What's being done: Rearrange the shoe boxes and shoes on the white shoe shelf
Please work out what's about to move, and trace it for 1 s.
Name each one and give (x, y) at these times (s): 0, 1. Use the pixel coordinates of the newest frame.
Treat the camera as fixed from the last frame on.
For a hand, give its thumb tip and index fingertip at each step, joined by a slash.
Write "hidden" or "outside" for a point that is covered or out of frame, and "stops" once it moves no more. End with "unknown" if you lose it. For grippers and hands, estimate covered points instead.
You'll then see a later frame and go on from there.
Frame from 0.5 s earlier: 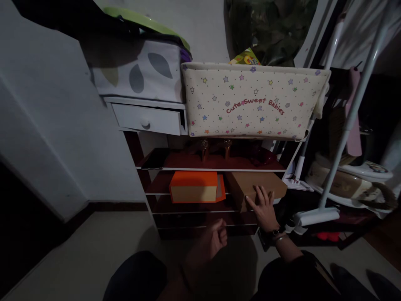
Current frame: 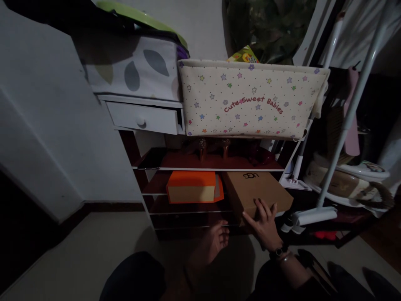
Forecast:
brown cardboard shoe box: (258, 194) (262, 207)
right hand: (251, 218)/(241, 212) (255, 239)/(240, 234)

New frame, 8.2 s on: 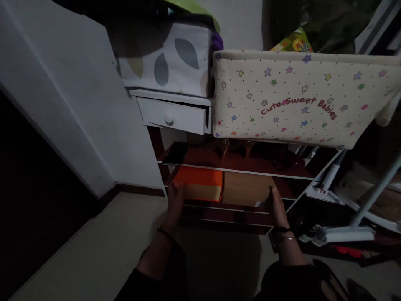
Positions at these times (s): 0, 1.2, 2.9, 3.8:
glittery gold high-heeled shoe: (226, 148) (208, 144) (206, 146) (206, 147)
glittery gold high-heeled shoe: (249, 148) (249, 148) (224, 149) (225, 151)
left hand: (182, 182)/(178, 181) (220, 149)/(209, 143) (213, 153)/(207, 147) (214, 154)/(195, 141)
right hand: (274, 188)/(270, 185) (281, 190)/(284, 184) (216, 151)/(224, 145) (252, 162)/(262, 150)

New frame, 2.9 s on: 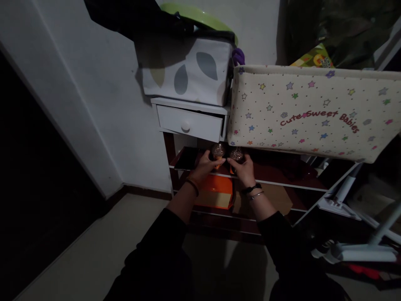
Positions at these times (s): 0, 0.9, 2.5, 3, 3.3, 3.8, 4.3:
dark red shoe: (302, 170) (302, 170) hidden (311, 169) (299, 165) (285, 166) (277, 165)
left hand: (225, 159)/(218, 153) (226, 161)/(208, 147) (263, 153)/(258, 155) unknown
right hand: (229, 158)/(236, 152) (266, 171)/(275, 159) unknown

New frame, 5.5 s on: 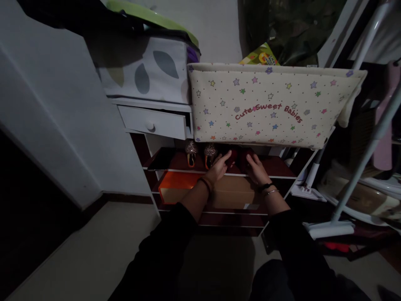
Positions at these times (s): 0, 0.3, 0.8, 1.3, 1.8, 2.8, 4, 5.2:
left hand: (234, 150)/(232, 152) (234, 150)/(234, 153) (238, 151)/(237, 153) (236, 155)/(231, 152) (177, 195)/(162, 185) (170, 186)/(168, 187) (189, 215)/(185, 210) (186, 235)/(194, 231)
right hand: (247, 155)/(245, 149) (247, 154)/(246, 151) (251, 155)/(250, 153) (253, 157)/(257, 153) (256, 194)/(254, 191) (254, 187)/(256, 182) (243, 219)/(244, 217) (248, 249)/(245, 212)

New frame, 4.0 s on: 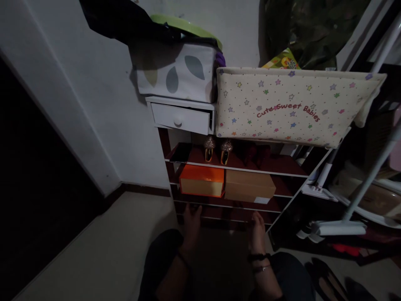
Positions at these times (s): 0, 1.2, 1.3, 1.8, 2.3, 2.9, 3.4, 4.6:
brown cardboard shoe box: (249, 186) (249, 186) (249, 186) (249, 186) (249, 186) (249, 186) (250, 186) (272, 215)
dark red shoe: (264, 155) (264, 155) (264, 155) (262, 150) (281, 158) stops
left hand: (205, 203)/(200, 200) (210, 214)/(215, 214) (212, 209)/(210, 222) (200, 226)/(199, 233) (199, 228)/(199, 235) (196, 230)/(197, 237) (209, 221)/(209, 220) (208, 218)/(204, 214)
right hand: (255, 211)/(255, 210) (266, 229)/(262, 199) (258, 218)/(255, 203) (250, 165)/(245, 151) (275, 170)/(280, 154) (253, 165)/(252, 157) (238, 200)/(232, 187) (295, 241)/(290, 228)

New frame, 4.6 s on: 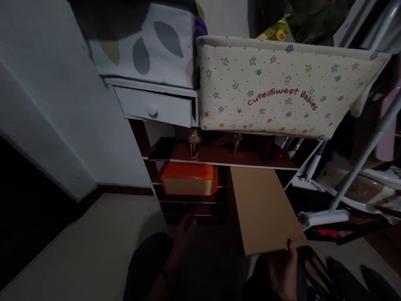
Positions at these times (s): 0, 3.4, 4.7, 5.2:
brown cardboard shoe box: (263, 211) (259, 187) stops
left hand: (197, 220)/(192, 215) (221, 226)/(212, 237) (182, 200)/(189, 232) (198, 225)/(198, 235)

